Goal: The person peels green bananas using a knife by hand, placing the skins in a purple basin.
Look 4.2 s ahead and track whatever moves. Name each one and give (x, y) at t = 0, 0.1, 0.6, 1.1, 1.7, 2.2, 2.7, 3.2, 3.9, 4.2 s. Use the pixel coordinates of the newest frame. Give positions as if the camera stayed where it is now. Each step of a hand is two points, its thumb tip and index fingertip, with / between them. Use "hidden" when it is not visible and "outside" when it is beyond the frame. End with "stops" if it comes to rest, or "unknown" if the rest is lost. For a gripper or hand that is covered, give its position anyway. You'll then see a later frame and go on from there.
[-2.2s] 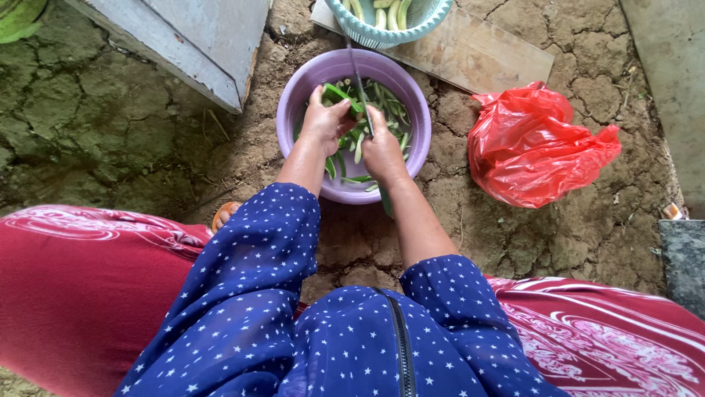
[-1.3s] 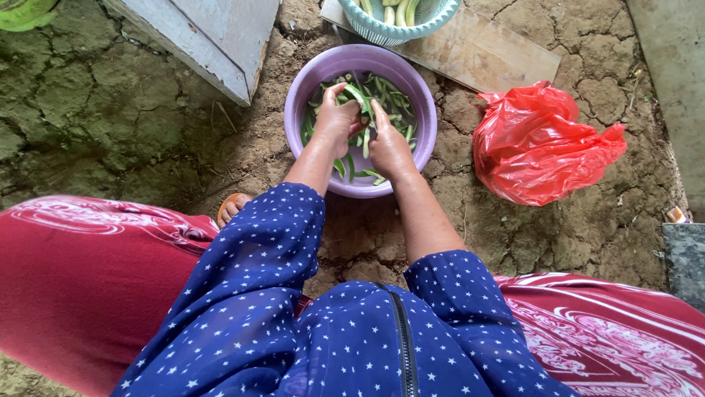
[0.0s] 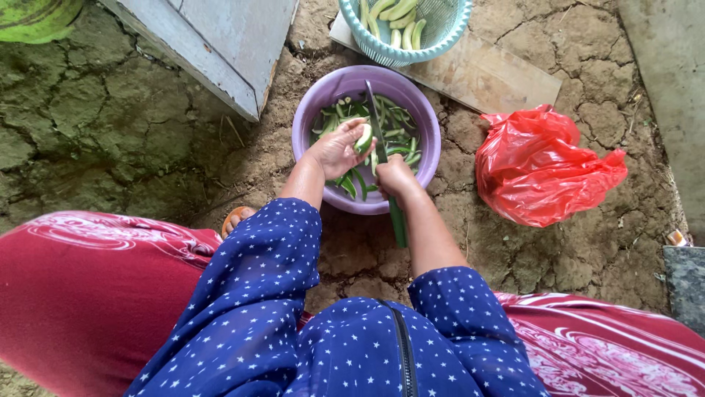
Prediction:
knife with green handle: (381, 149) (377, 147) (358, 137) (365, 137) (381, 130) (366, 142) (365, 133) (388, 168) (350, 144) (357, 143)
single green banana: (363, 137) (361, 136) (355, 129) (364, 130) (370, 145) (358, 137) (365, 143) (370, 150) (333, 126) (343, 127)
left hand: (360, 126)/(364, 121) (354, 121)/(363, 124) (342, 122)/(352, 122) (353, 121)/(361, 123) (368, 130)/(376, 129) (356, 126)/(364, 120) (364, 129)/(375, 127) (368, 141)/(382, 125) (333, 119)/(339, 118) (348, 118)/(350, 120)
right hand: (379, 170)/(375, 173) (378, 162)/(386, 144) (369, 159)/(366, 117) (376, 159)/(373, 121) (381, 156)/(383, 129) (373, 159)/(369, 119) (376, 158)/(373, 126) (384, 156)/(386, 133) (362, 163)/(355, 122) (371, 162)/(363, 126)

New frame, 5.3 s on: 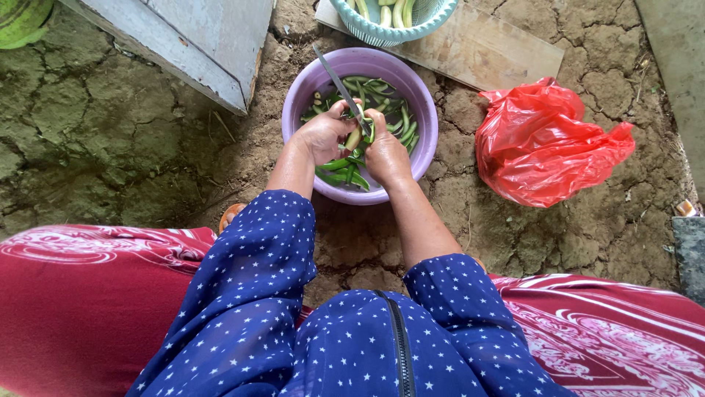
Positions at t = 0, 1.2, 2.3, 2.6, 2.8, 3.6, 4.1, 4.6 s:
knife with green handle: (360, 119) (344, 134) (350, 142) (326, 138) (325, 133) (342, 135) (355, 121) (350, 137)
single green banana: (356, 132) (331, 110) (325, 110) (318, 109) (324, 108) (333, 111) (351, 127) (331, 105)
left hand: (357, 125)/(360, 103) (327, 104)/(336, 105) (316, 100)/(337, 101) (312, 94)/(331, 95) (314, 98)/(335, 99) (328, 95)/(346, 94) (351, 109)/(363, 113) (328, 86)/(339, 81)
right hand: (373, 148)/(366, 114) (356, 151)/(339, 108) (347, 148)/(346, 130) (339, 158)/(320, 111) (347, 155)/(327, 111) (351, 148)/(347, 95) (380, 142)/(364, 109) (353, 148)/(357, 121)

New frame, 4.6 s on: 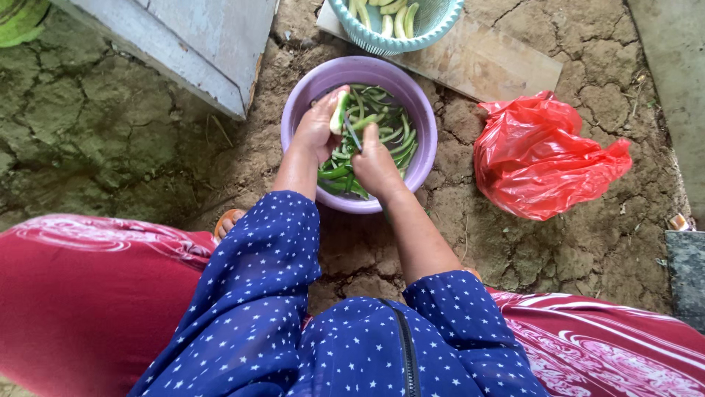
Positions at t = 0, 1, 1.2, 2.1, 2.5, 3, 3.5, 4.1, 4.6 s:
knife with green handle: (357, 143) (361, 133) (365, 127) (344, 132) (347, 131) (357, 130) (359, 127) (402, 146) (390, 155)
single green banana: (339, 111) (357, 128) (360, 127) (327, 103) (332, 103) (357, 117) (357, 128) (332, 136) (349, 69)
left hand: (336, 93)/(348, 88) (355, 111)/(368, 109) (360, 113)/(370, 115) (323, 93)/(321, 82) (329, 91)/(326, 81) (349, 100)/(356, 95) (354, 115)/(363, 112) (329, 127)/(331, 111) (349, 73)/(353, 64)
right hand: (359, 154)/(364, 128) (378, 151)/(371, 118) (384, 149)/(376, 119) (358, 158)/(349, 111) (362, 161)/(351, 114) (378, 158)/(365, 109) (383, 165)/(366, 121) (389, 156)/(384, 159) (382, 173)/(376, 177)

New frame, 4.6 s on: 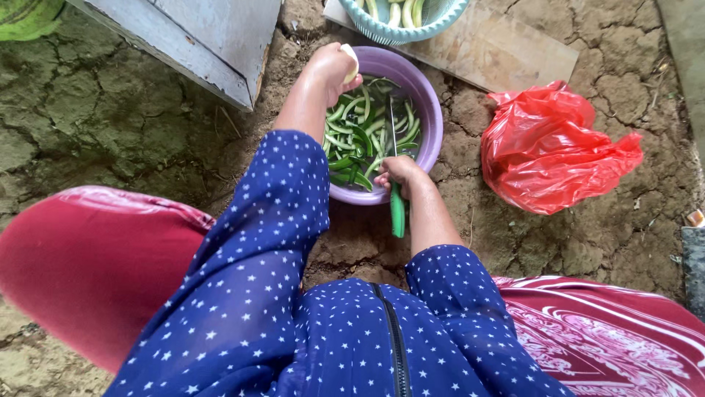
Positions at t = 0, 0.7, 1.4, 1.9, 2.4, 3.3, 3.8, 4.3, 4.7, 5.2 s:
knife with green handle: (394, 149) (399, 149) (405, 148) (405, 143) (467, 150) (594, 166) (613, 141) (575, 205) (572, 216) (582, 226)
red plastic bag: (554, 148) (554, 148) (554, 148) (554, 148) (554, 148) (603, 118) (593, 131) (568, 141) (564, 142) (557, 144)
bunch of green bananas: hidden hidden hidden hidden hidden outside outside outside outside (664, 126)
left hand: (350, 67)/(354, 57) (359, 63)/(353, 60) (362, 202)/(363, 192) (344, 173)/(354, 161) (452, 81)/(464, 61) (545, 162)/(549, 154) (562, 134)/(555, 130) (519, 162)/(529, 169) (514, 149)/(523, 147) (535, 187)/(526, 174)
right hand: (387, 168)/(380, 172) (398, 166)/(404, 155) (404, 167)/(399, 175) (400, 156)/(403, 155) (667, 42)/(663, 52) (569, 177)/(569, 181) (582, 159)/(617, 158) (555, 208)/(564, 211) (555, 210)/(550, 211) (597, 194)/(602, 199)

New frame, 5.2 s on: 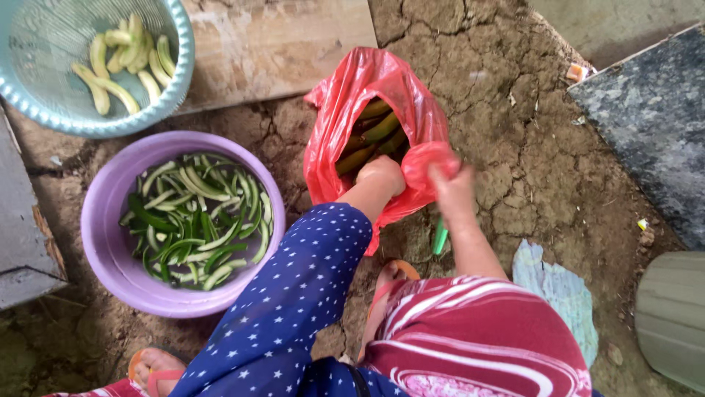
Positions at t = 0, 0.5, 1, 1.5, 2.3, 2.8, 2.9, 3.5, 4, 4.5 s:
knife with green handle: (446, 204) (476, 145) (424, 215) (527, 187) (380, 156) (374, 177) (363, 185) (356, 176) (351, 149) (362, 184)
red plastic bag: (377, 132) (387, 141) (393, 141) (427, 127) (405, 124) stops
bunch of green bananas: (372, 138) (403, 104) (424, 100) (268, 130) (336, 160) (338, 190) (335, 193) (337, 189) (331, 173) (331, 173)
unpeeled green banana: hidden hidden hidden hidden hidden hidden hidden hidden (290, 190) (181, 178)
left hand: (394, 179)/(380, 168) (387, 110)/(398, 113) (395, 45)/(418, 56) (291, 147)/(307, 106) (329, 92)/(319, 88) (323, 157)/(315, 150) (322, 161)/(315, 153) (323, 167)/(316, 154) (297, 165)/(301, 151) (208, 175)/(199, 160)
right hand: (439, 166)/(452, 161) (446, 170)/(459, 162) (413, 176)/(419, 156) (511, 174)/(513, 167) (377, 181)/(376, 146) (382, 191)/(389, 185) (373, 196)/(382, 191) (371, 202)/(375, 194) (361, 174)/(369, 168) (370, 200)/(377, 192)

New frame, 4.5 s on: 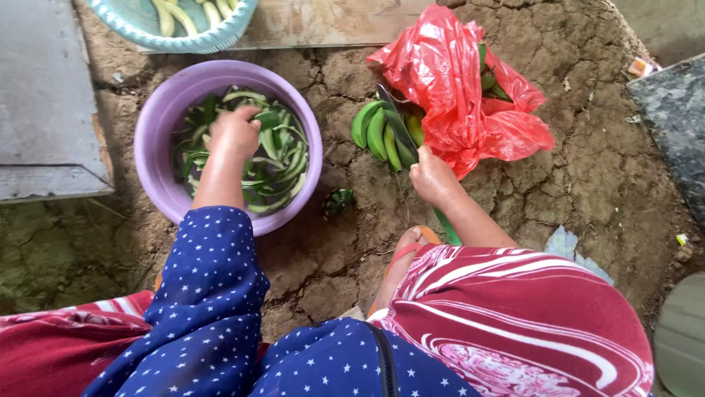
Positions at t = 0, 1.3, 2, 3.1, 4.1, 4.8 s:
knife with green handle: (410, 149) (405, 137) (399, 123) (401, 134) (410, 122) (404, 126)
bunch of green bananas: (388, 132) (393, 139) (392, 142) (387, 131) (374, 107) (388, 119)
unpeeled green banana: (245, 114) (245, 128) (245, 128) hidden hidden hidden
unpeeled green banana: hidden hidden hidden (226, 90) (257, 116) (257, 116)
left hand: (265, 119)/(257, 104) (387, 147)/(367, 114) (389, 146)/(369, 115) (251, 108)/(220, 69) (373, 125)/(348, 91) (396, 140)/(367, 96)
right hand: (416, 165)/(423, 159) (422, 165)/(427, 156) (414, 144)/(417, 141) (407, 149)/(415, 144) (414, 146)/(423, 139) (414, 156)/(421, 146)

